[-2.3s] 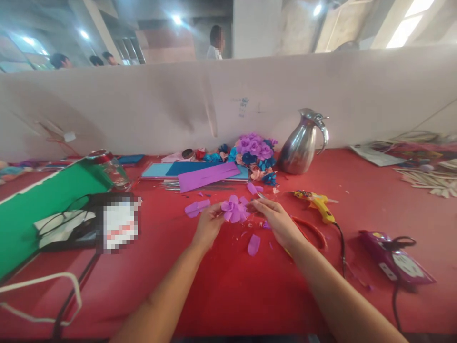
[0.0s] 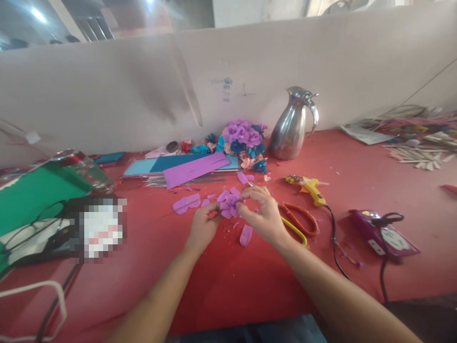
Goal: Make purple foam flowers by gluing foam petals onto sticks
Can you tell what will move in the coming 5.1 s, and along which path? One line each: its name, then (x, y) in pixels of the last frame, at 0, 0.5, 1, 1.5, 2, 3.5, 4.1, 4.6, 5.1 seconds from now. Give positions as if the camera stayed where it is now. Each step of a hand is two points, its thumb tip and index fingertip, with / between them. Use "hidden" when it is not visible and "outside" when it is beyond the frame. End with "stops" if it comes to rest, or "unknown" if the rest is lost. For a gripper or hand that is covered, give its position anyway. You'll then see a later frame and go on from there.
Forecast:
left hand: (227, 212)/(233, 208) (228, 212)/(233, 208) (230, 212)/(233, 208) (233, 214)/(232, 213) (231, 211)/(233, 209) (231, 220)/(231, 218) (232, 220)/(231, 219) (230, 213)/(232, 211) (230, 216)/(231, 215)

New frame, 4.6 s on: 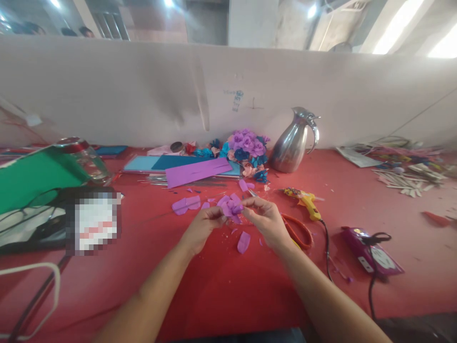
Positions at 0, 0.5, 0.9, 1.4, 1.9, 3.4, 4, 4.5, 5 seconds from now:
left hand: (232, 218)/(234, 215) (233, 221)/(233, 220) (231, 222)/(229, 226) (231, 218)/(228, 222) (227, 215)/(231, 215) (232, 220)/(232, 224) (230, 219)/(229, 223) stops

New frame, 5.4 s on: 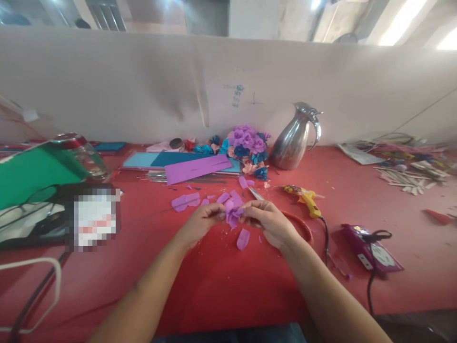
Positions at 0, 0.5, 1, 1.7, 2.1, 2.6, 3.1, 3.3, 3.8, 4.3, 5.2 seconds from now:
purple foam flower: (233, 212) (225, 206) (228, 207) (226, 204) (226, 206) (220, 199) (216, 200) (213, 197) (215, 198) (216, 199) (234, 190)
left hand: (229, 215)/(228, 219) (226, 210)/(224, 214) (228, 211)/(231, 209) (228, 212)/(229, 207) (229, 213)/(228, 211) (224, 207)/(222, 205) (218, 204)/(219, 200) (214, 202)/(214, 203) (215, 203)/(216, 201) (217, 202)/(217, 200) (214, 200)/(211, 187)
right hand: (241, 211)/(241, 217) (241, 205)/(239, 211) (238, 205)/(236, 210) (244, 200)/(241, 206) (235, 208)/(235, 206) (236, 212)/(234, 207) (235, 209)/(232, 207) (228, 202)/(229, 202) (224, 201)/(222, 205) (228, 209)/(227, 208) (234, 190)/(230, 190)

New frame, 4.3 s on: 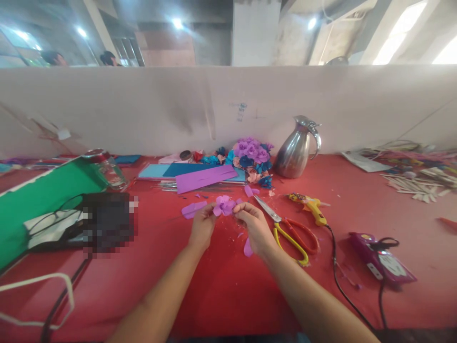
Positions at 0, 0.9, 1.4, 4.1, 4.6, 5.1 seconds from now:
purple foam flower: (224, 206) (241, 196) hidden (219, 173) hidden hidden
left hand: (225, 209)/(226, 207) (223, 207)/(220, 194) (217, 208)/(219, 199) (214, 209)/(216, 200) (210, 207)/(209, 197) (224, 215)/(229, 211)
right hand: (236, 214)/(235, 214) (241, 197)/(238, 197) (273, 130)/(275, 124) (222, 184)/(225, 180) (223, 147)/(221, 144) (250, 256)/(246, 256)

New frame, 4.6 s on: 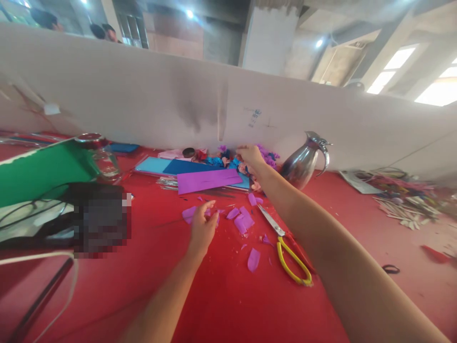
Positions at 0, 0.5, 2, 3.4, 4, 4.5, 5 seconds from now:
thin stick: hidden hidden (164, 215) hidden hidden (178, 205) (229, 239)
left hand: (215, 213)/(214, 202) (231, 224)/(236, 220) (208, 208)/(212, 210) (182, 214)/(184, 216) (185, 207)/(189, 209) (162, 212)/(173, 209) (217, 242)/(225, 240)
right hand: (235, 151)/(233, 148) (272, 280)/(267, 279) (285, 246)/(279, 239) (247, 233)/(242, 236) (246, 234)/(239, 235) (247, 230)/(239, 230) (247, 228)/(241, 232)

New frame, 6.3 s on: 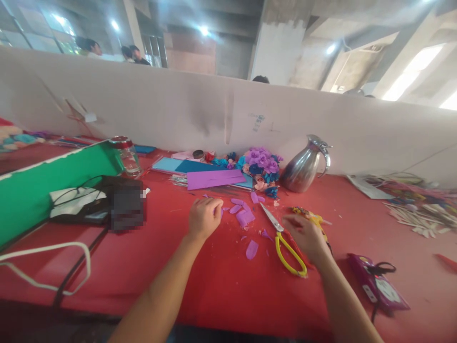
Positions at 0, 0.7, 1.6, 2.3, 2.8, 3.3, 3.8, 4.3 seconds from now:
yellow-handled scissors: (281, 238) (286, 236) (246, 226) (283, 238) (280, 234) stops
purple foam petal: hidden hidden hidden hidden hidden hidden (234, 208) (244, 217)
left hand: (219, 205)/(222, 207) (217, 205)/(220, 206) (221, 209)/(225, 212) (197, 198)/(204, 190) (236, 210)/(238, 212) (239, 211)/(241, 208) (233, 207)/(237, 208) (242, 217)/(246, 215)
right hand: (283, 222)/(282, 222) (280, 248)/(279, 230) (236, 229)/(240, 235) (274, 242)/(275, 241) (283, 236)/(284, 229) (284, 303)/(277, 301) (287, 241)/(281, 232) (249, 204)/(248, 211)

